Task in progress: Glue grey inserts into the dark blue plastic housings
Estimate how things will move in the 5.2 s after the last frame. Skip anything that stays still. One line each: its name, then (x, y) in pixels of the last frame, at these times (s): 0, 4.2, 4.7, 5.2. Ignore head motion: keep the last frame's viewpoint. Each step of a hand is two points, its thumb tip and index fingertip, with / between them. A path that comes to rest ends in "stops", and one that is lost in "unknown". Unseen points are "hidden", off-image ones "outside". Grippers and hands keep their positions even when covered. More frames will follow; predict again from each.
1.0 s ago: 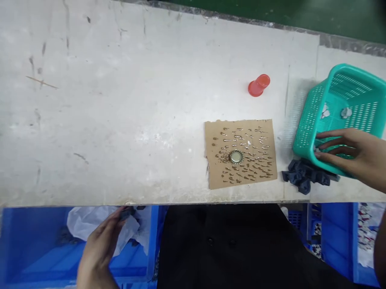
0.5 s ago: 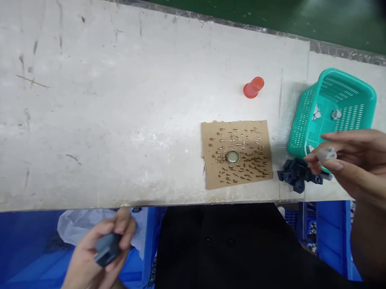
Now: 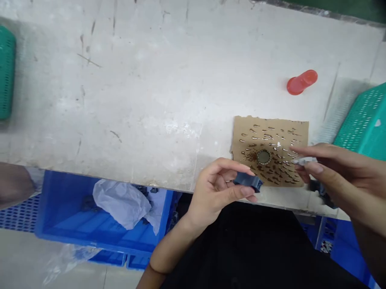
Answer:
dark blue plastic housing: (248, 181) outside hidden hidden
small grey insert: (305, 162) outside hidden hidden
small grey insert: hidden (374, 158) (295, 161) hidden
right hand: (297, 169)/(293, 152) (369, 166)/(361, 151) (294, 167)/(298, 158) unknown

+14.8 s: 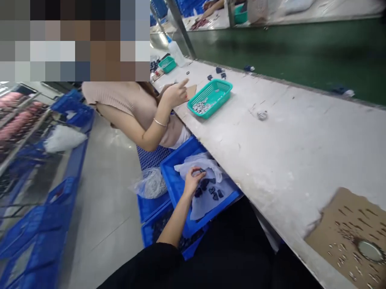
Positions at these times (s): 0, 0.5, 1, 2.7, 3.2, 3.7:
dark blue plastic housing: (197, 173) (284, 198) (321, 219) (333, 237) (317, 225) (315, 231)
small grey insert: hidden hidden hidden hidden outside (335, 228)
left hand: (206, 168)/(204, 165) (285, 207)/(283, 187) (337, 241)/(324, 215) (358, 267)/(343, 228) (334, 255)/(329, 221) (320, 262)/(328, 252)

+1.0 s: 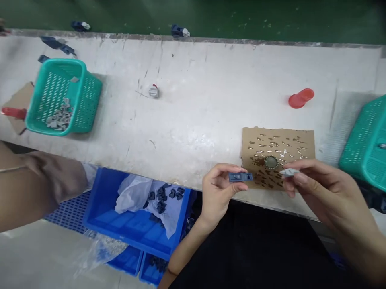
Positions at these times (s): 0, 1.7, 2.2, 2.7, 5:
dark blue plastic housing: (240, 177) (251, 185) (241, 182) (240, 191) hidden
small grey insert: hidden hidden (290, 178) (252, 170) hidden
left hand: (252, 191)/(238, 174) (267, 204)/(249, 182) (255, 201)/(241, 181) (254, 207)/(254, 196) (166, 194)/(161, 194)

